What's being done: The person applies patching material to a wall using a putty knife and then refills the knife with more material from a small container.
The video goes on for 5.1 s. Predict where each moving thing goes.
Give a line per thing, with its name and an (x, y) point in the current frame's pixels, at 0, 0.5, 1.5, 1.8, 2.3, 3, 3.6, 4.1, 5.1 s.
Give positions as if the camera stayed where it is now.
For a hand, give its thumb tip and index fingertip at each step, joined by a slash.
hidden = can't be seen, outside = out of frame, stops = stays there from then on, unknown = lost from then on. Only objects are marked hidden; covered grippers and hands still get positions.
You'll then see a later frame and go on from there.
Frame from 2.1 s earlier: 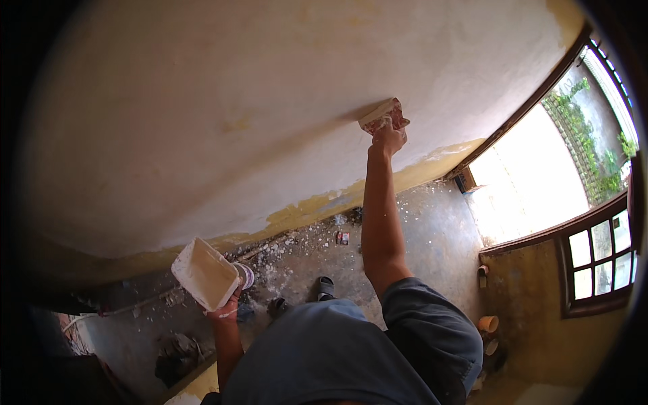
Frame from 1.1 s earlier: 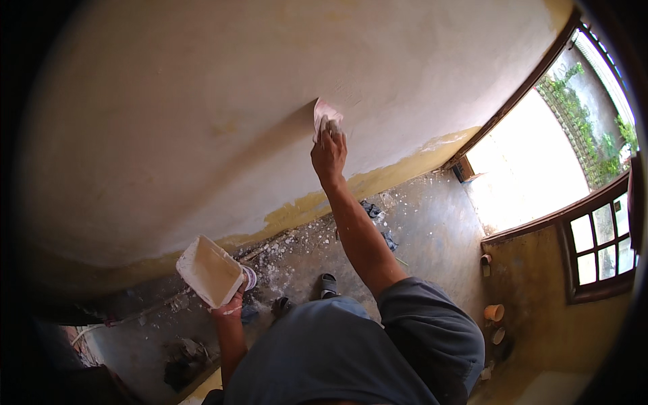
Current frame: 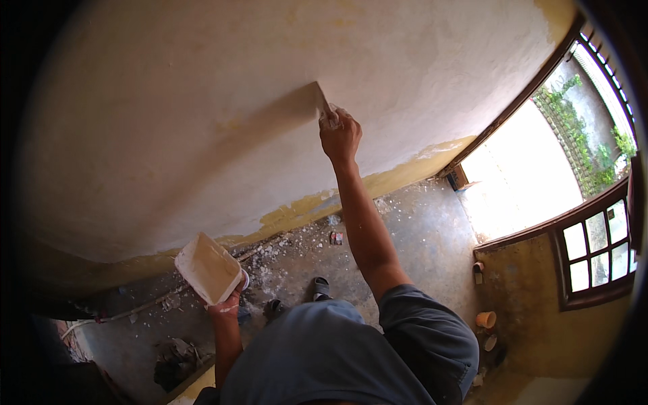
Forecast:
rectangular plastic putty tub: (209, 268) (204, 269) (212, 264) (216, 265) (215, 264) (222, 257) (222, 257) (213, 264) (239, 234)
red flat putty scraper: (323, 103) (310, 115) (373, 129) (375, 114) (359, 114) (395, 93) (373, 91) (386, 107) (286, 168)
left hand: (194, 280)/(209, 257) (193, 281)/(203, 258) (198, 277)/(211, 253) (199, 275)/(215, 251) (201, 271)/(216, 250) (207, 268)/(221, 245) (208, 271)/(217, 246) (199, 274)/(211, 252) (218, 242)/(236, 220)
right hand: (327, 115)/(334, 112) (312, 128)/(316, 129) (382, 124)/(386, 133) (379, 113)/(385, 120) (374, 122)/(379, 112) (396, 93)/(404, 99) (372, 108)/(377, 105) (391, 109)/(392, 109) (291, 171)/(295, 163)

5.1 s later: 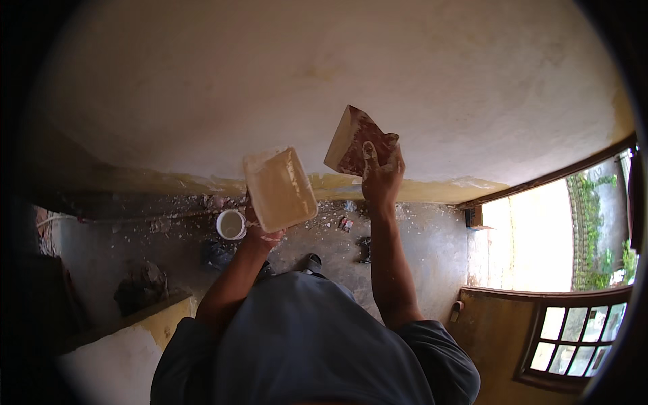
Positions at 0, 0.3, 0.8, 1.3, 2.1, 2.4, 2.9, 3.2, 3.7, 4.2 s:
rectangular plastic putty tub: (279, 188) (294, 188) (294, 187) (292, 178) (258, 197) (258, 198) (257, 200) (258, 202) (248, 208) (257, 206)
red flat putty scraper: (356, 142) (315, 165) (292, 178) (373, 166) (462, 142) (476, 120) (468, 105) (448, 102) (482, 128) (461, 116)
left hand: (255, 188)/(281, 173) (269, 172)/(300, 162) (268, 174)/(298, 163) (264, 186)/(290, 171) (238, 202)/(260, 186) (236, 204)/(261, 188) (236, 203)/(260, 191) (235, 205)/(261, 191) (229, 211)/(253, 198) (237, 209)/(260, 196)
right hand: (362, 146)/(367, 141) (314, 172)/(324, 161) (296, 178)/(305, 165) (384, 165)/(382, 160) (470, 147)/(468, 147) (481, 121)/(483, 125) (471, 114)/(471, 114) (448, 119)/(450, 116) (486, 135)/(490, 133) (461, 123)/(464, 120)

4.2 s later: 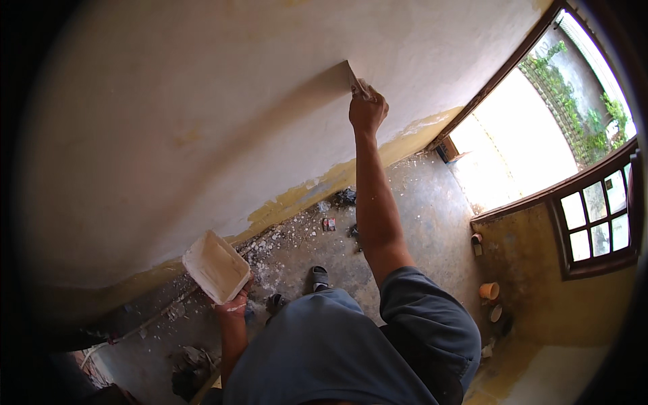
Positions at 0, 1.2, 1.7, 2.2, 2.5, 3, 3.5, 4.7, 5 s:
rectangular plastic putty tub: (217, 266) (223, 261) (226, 261) (227, 260) (229, 258) (226, 265) (227, 267) (198, 282) (199, 282)
red flat putty scraper: (355, 79) (355, 103) (342, 82) (410, 60) (371, 57) (344, 111) (358, 109) (295, 122) (368, 58)
left hand: (202, 278)/(216, 256) (207, 271)/(221, 250) (210, 272)/(227, 252) (210, 275)/(224, 250) (213, 269)/(230, 249) (210, 274)/(225, 253) (214, 278)/(225, 255) (184, 291)/(198, 272) (187, 293)/(200, 271)
right hand: (359, 86)/(361, 81) (364, 99)/(366, 105) (343, 85)/(346, 85) (414, 61)/(416, 61) (369, 68)/(375, 62) (345, 124)/(344, 114) (359, 115)/(362, 111) (301, 121)/(303, 118) (377, 56)/(379, 51)

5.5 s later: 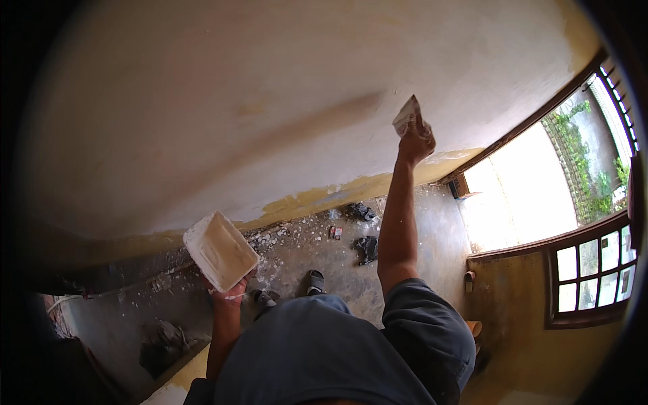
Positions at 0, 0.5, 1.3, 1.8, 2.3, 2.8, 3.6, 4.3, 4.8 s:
rectangular plastic putty tub: (221, 251) (217, 253) (217, 250) (216, 248) (204, 251) (207, 255) (226, 249) (255, 311) (193, 330)
red flat putty scraper: (409, 116) (384, 128) (247, 216) (251, 242) (278, 233) (259, 234) (224, 238) (259, 296) (203, 319)
left hand: (201, 264)/(218, 241) (198, 264)/(213, 243) (201, 259)/(212, 241) (199, 258)/(208, 239) (191, 268)/(204, 243) (189, 263)/(200, 235) (208, 251)/(223, 228) (240, 327)/(252, 305) (180, 343)/(192, 321)
right hand: (410, 114)/(414, 117) (390, 124)/(390, 120) (256, 217)/(255, 211) (260, 255)/(249, 236) (279, 243)/(273, 230) (267, 229)/(271, 218) (242, 247)/(242, 234) (253, 290)/(247, 269) (226, 318)/(225, 305)

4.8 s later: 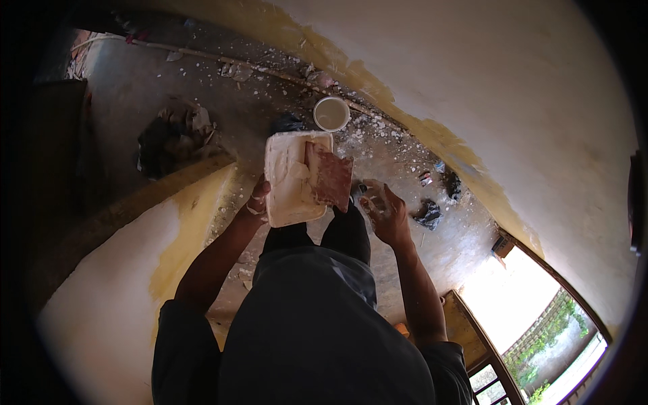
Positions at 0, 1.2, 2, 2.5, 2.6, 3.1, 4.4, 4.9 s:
rectangular plastic putty tub: (298, 177) (291, 111) (285, 123) (286, 129) (285, 130) (267, 127) (313, 116) (314, 119)
red flat putty scraper: (330, 177) (310, 102) (302, 113) (301, 120) (300, 120) (276, 110) (324, 104) (324, 107)
clear plastic cup: hidden hidden hidden (338, 111) (336, 111) (333, 118) (337, 132) (327, 145)
left hand: (268, 185)/(297, 161) (274, 116)/(285, 103) (270, 128)/(281, 117) (273, 134)/(282, 124) (271, 135)/(281, 125) (257, 137)/(261, 123) (308, 127)/(303, 117) (306, 131)/(302, 119)
right hand: (362, 201)/(368, 184) (338, 127)/(340, 119) (331, 123)/(331, 122) (330, 121)/(336, 112) (331, 121)/(336, 115) (333, 116)/(336, 113) (338, 142)/(338, 136) (325, 142)/(328, 131)

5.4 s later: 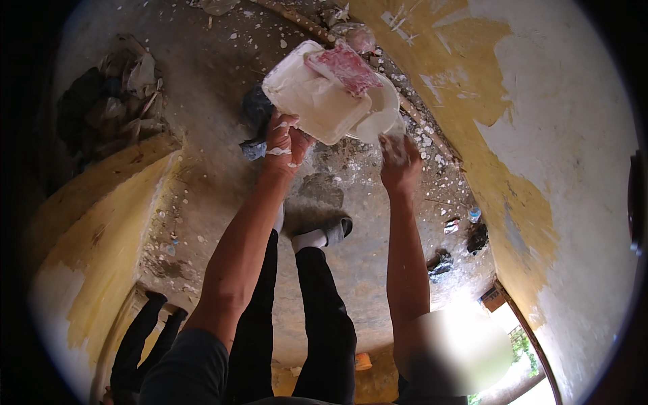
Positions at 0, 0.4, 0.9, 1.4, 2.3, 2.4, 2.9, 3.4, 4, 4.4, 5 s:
rectangular plastic putty tub: (316, 93) (332, 99) (561, 319) hidden hidden hidden hidden hidden hidden hidden hidden
red flat putty scraper: (343, 68) (391, 69) hidden hidden hidden hidden hidden hidden hidden hidden hidden
left hand: (298, 118)/(292, 91) (298, 131)/(296, 95) outside/(456, 219) unknown
right hand: (382, 143)/(388, 137) (409, 79)/(419, 56) unknown

